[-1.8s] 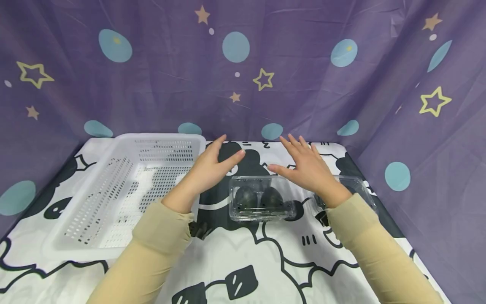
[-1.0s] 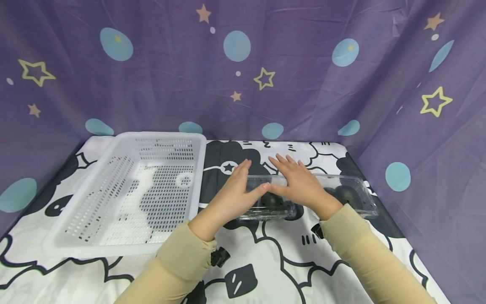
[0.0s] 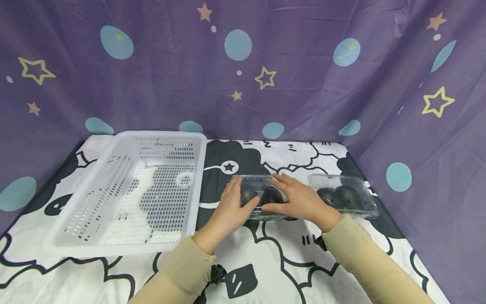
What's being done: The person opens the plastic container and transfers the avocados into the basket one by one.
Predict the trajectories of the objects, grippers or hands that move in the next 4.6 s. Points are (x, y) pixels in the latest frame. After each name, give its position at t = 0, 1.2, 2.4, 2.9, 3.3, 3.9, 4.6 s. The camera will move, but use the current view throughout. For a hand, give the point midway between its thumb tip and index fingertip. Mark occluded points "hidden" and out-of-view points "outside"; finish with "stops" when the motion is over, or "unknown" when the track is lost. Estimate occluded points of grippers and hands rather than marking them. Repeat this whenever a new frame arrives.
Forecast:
left hand: (243, 186) (239, 199) (236, 201) stops
right hand: (260, 193) (255, 208) (253, 210) (254, 209) (254, 209) (252, 209) (247, 209)

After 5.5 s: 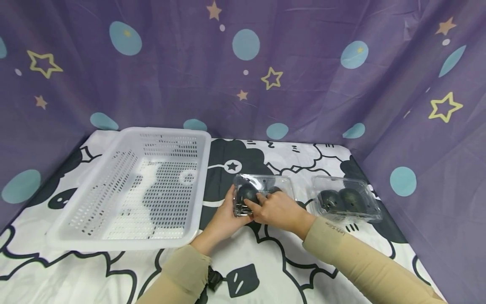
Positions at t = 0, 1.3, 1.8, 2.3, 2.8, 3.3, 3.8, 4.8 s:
right hand: (244, 208) (251, 206) (262, 205) (266, 203) (266, 202) (267, 200) (267, 193) (270, 168)

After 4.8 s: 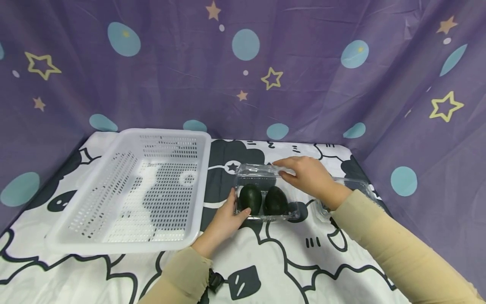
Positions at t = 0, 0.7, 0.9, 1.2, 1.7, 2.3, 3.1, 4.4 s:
right hand: (271, 169) (279, 155) (282, 152) (282, 148) (285, 143) (283, 138) (275, 140) (270, 158)

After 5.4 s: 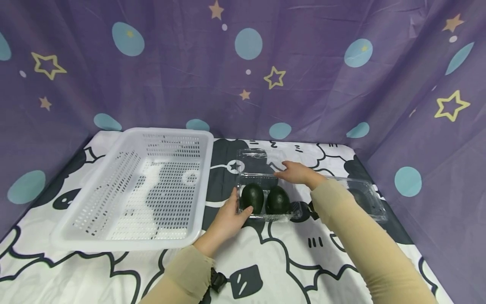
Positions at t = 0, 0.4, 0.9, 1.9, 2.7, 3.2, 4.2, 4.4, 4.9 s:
dark green avocado: (278, 201) (278, 201) (278, 201) (275, 199) (272, 199) (272, 199) (273, 197) (274, 193) (272, 184)
left hand: (237, 196) (237, 197) (237, 195) (242, 185) (236, 174) (221, 162) (159, 143) (152, 142) (138, 140)
right hand: (273, 167) (275, 165) (270, 169) (265, 197) (261, 199) (262, 197) (262, 198) (263, 191) (259, 183)

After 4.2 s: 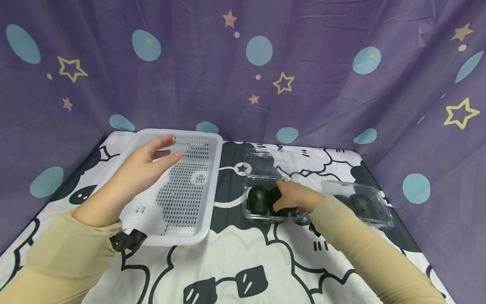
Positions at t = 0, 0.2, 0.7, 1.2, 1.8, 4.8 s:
dark green avocado: (279, 199) (281, 196) (278, 186) (266, 176) (249, 165) (171, 151)
left hand: (173, 143) (166, 142) (153, 140) (137, 139) (124, 138) unknown
right hand: (269, 200) (269, 194) (266, 185) (254, 174) (235, 163) (164, 144)

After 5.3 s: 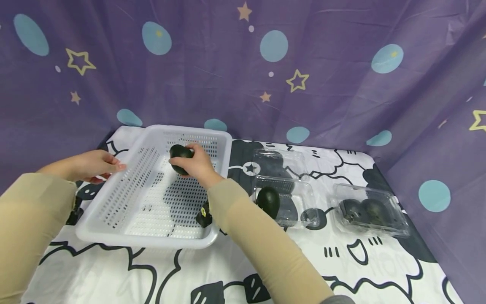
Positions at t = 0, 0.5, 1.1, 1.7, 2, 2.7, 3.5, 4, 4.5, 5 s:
dark green avocado: (181, 159) (182, 176) (186, 189) (186, 189) (185, 194) stops
right hand: (172, 153) (171, 175) (172, 189) (172, 187) (165, 171) (172, 127) (213, 143) (226, 160) (243, 175) (255, 186)

